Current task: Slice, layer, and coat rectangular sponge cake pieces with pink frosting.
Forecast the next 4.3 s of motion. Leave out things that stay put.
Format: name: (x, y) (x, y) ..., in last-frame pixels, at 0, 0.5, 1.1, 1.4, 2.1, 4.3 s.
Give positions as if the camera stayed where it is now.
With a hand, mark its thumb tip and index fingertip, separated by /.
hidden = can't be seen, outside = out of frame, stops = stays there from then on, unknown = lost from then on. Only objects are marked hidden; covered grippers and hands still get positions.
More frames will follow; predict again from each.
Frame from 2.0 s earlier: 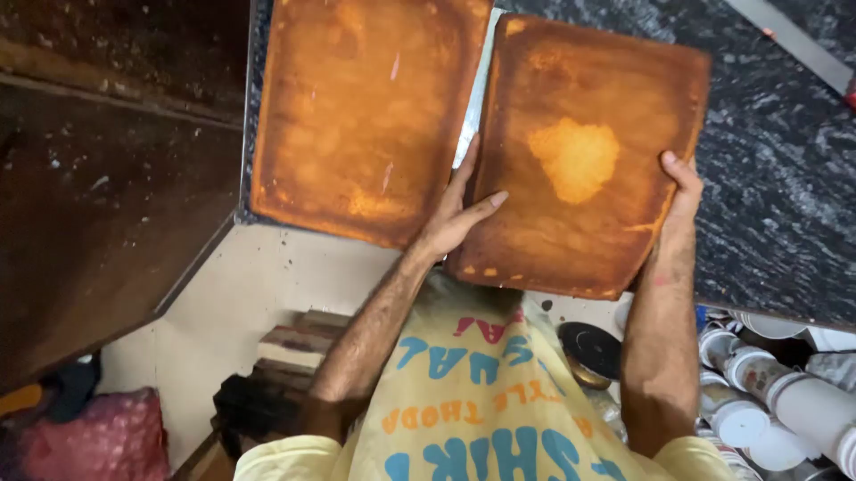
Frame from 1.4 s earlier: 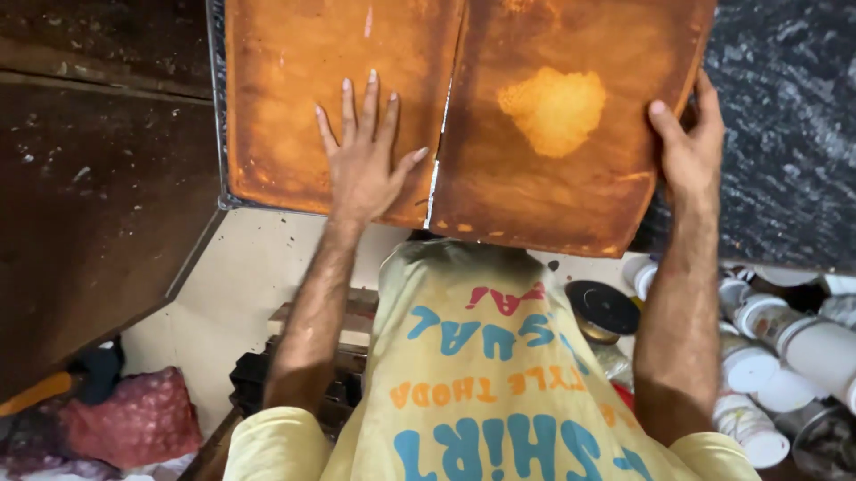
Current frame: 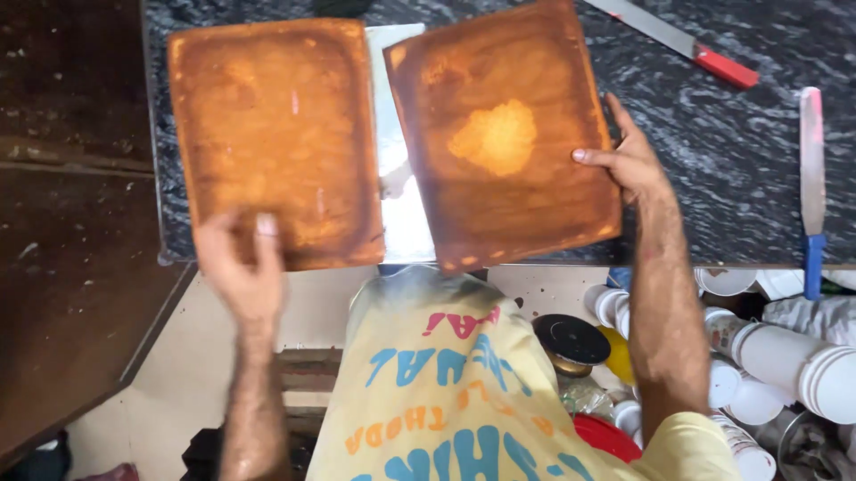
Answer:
sponge cake with yellow patch: (506, 134) (612, 134) (731, 218) (765, 234) (525, 158) (369, 57)
left hand: (269, 219)/(248, 209) (522, 82)/(495, 12) (642, 278)/(602, 220) (704, 156)/(713, 92) (468, 145)/(456, 109) (338, 3)/(326, 8)
right hand: (577, 156)/(607, 92) (678, 271)/(685, 262) (713, 304)/(691, 285) (719, 301)/(733, 284) (586, 215)/(623, 153) (467, 148)/(498, 106)

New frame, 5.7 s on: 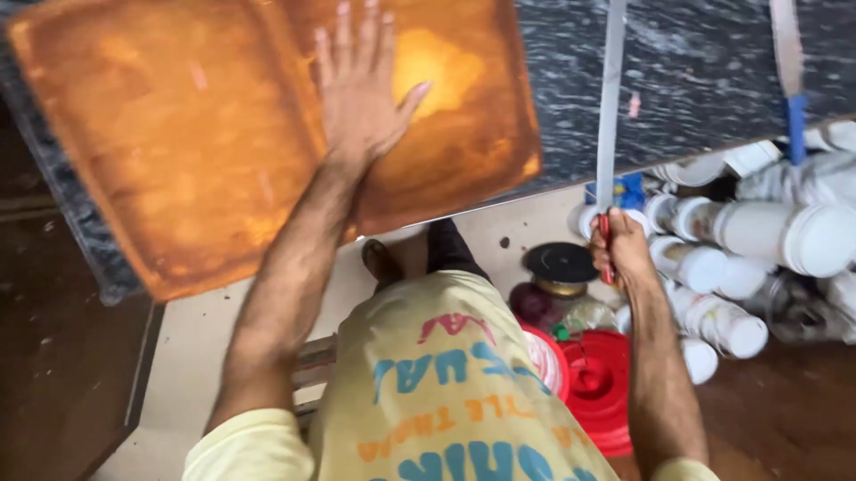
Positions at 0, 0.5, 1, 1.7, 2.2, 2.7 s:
long red-handled knife: (611, 114) (456, 126) (409, 124) (405, 115) stops
right hand: (619, 210)/(601, 227) (464, 217)/(476, 204) (417, 206)/(434, 203) (413, 206)/(432, 204) (411, 200)/(429, 204) (415, 195)/(428, 198)

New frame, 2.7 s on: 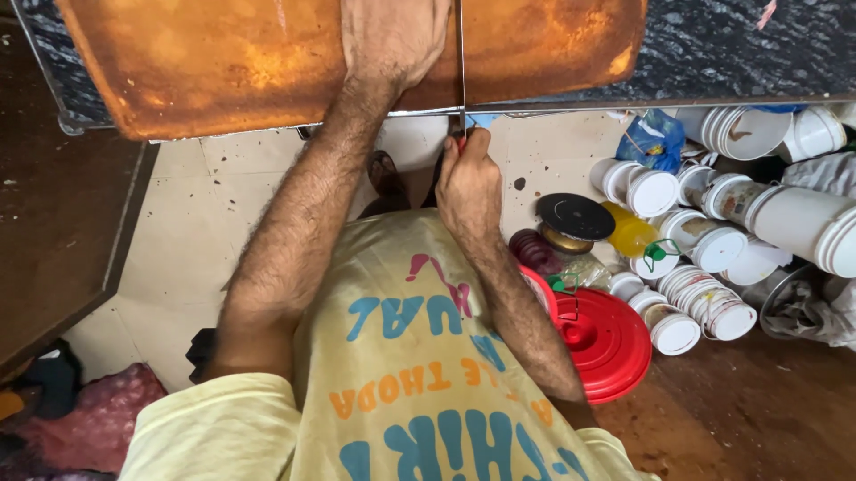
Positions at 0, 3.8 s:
long red-handled knife: (461, 47) (478, 123)
right hand: (449, 141)/(463, 146) (466, 160)/(485, 163)

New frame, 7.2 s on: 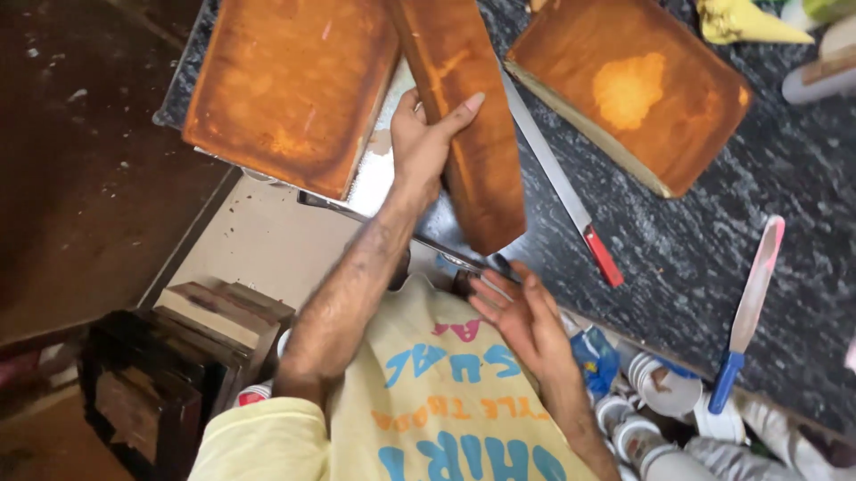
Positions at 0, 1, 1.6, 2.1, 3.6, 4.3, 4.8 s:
sponge cake with yellow patch: (629, 91) (629, 91) (629, 91) (629, 91) (629, 91) (721, 134) (667, 138)
narrow sponge cake strip: (465, 114) (473, 142) (443, 149) (443, 131) (437, 140) stops
left hand: (471, 102)/(446, 82) (350, 227)/(361, 215) (343, 197)/(359, 125) (345, 178)/(354, 108) (419, 123)/(420, 62) (657, 92)/(642, 43) (585, 154)/(567, 107)
right hand: (532, 276)/(511, 260) (443, 94)/(477, 67) (369, 206)/(410, 138) (378, 196)/(425, 138) (518, 184)/(537, 173) (768, 220)/(783, 220) (787, 199)/(812, 187)

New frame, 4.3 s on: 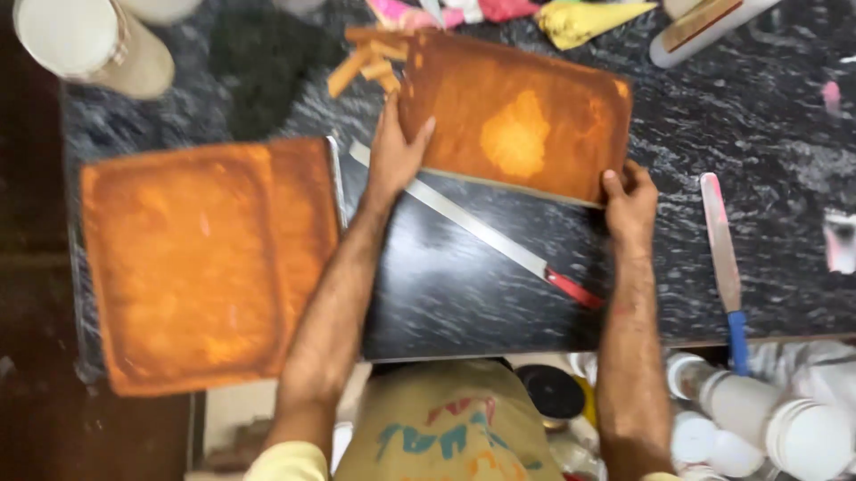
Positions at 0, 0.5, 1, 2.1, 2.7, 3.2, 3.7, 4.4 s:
sponge cake with yellow patch: (515, 120) (474, 145) stops
narrow sponge cake strip: (308, 234) (308, 234) (289, 232) (425, 297) (501, 297) (488, 297) stops
blue-handled palette knife: (725, 271) (725, 271) (725, 271) (725, 271) (725, 271) (739, 280) (727, 300) (743, 292)
left hand: (424, 121)/(383, 86) (378, 223)/(330, 193) (262, 363)/(243, 367) (383, 314)/(316, 291) (478, 327)/(404, 274) (527, 316)/(521, 262) (525, 342)/(506, 281) (548, 333)/(517, 292)
right hand: (608, 169)/(622, 160) (596, 158)/(609, 138) (241, 176)/(259, 160) (591, 243)/(605, 223) (607, 307)/(633, 282) (728, 315)/(736, 292) (703, 332)/(718, 308) outside

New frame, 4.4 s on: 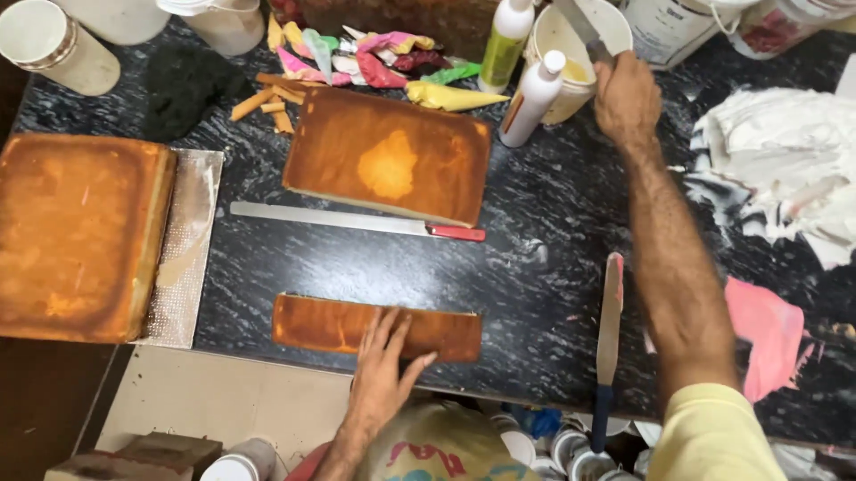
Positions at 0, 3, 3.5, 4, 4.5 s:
narrow sponge cake strip: (377, 329) (377, 329) (377, 329) (405, 297) (429, 269)
dark-handled knife: (583, 29) (464, 310) (435, 327) (405, 315) (372, 307)
right hand: (598, 75)/(623, 72) (460, 352)/(450, 364) (436, 374)/(425, 386) (409, 371)/(401, 385) (381, 353)/(373, 366)

